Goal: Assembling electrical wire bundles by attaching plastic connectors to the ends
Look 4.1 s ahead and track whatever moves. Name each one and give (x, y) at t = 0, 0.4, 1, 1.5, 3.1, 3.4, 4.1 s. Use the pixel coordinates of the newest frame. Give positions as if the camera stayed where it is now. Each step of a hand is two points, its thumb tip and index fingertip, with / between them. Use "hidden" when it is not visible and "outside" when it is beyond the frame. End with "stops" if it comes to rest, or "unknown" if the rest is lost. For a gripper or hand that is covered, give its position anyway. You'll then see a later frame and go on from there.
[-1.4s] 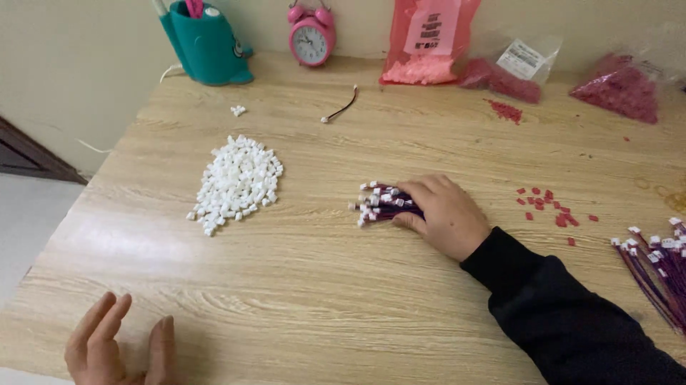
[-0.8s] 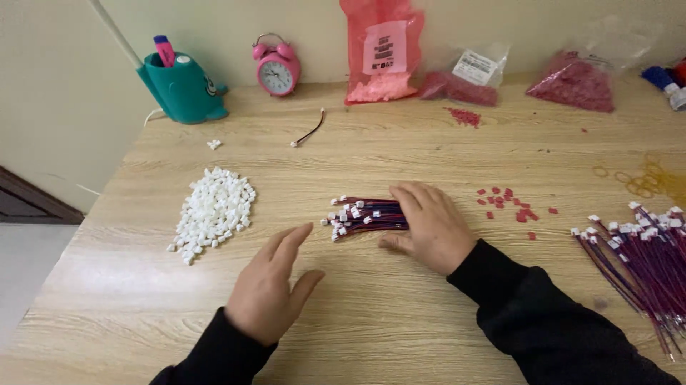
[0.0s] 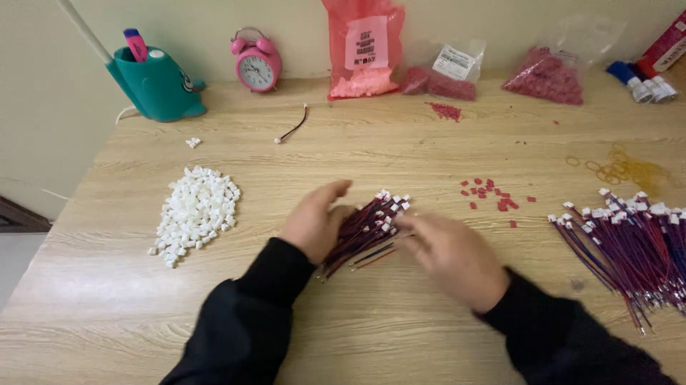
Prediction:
left hand: (349, 206)/(350, 181) (367, 270)/(336, 224) (352, 227)/(349, 207) (368, 211)/(362, 202) unknown
right hand: (404, 241)/(394, 219) (427, 218)/(407, 196) (402, 198)/(382, 185) (424, 199)/(409, 195) unknown

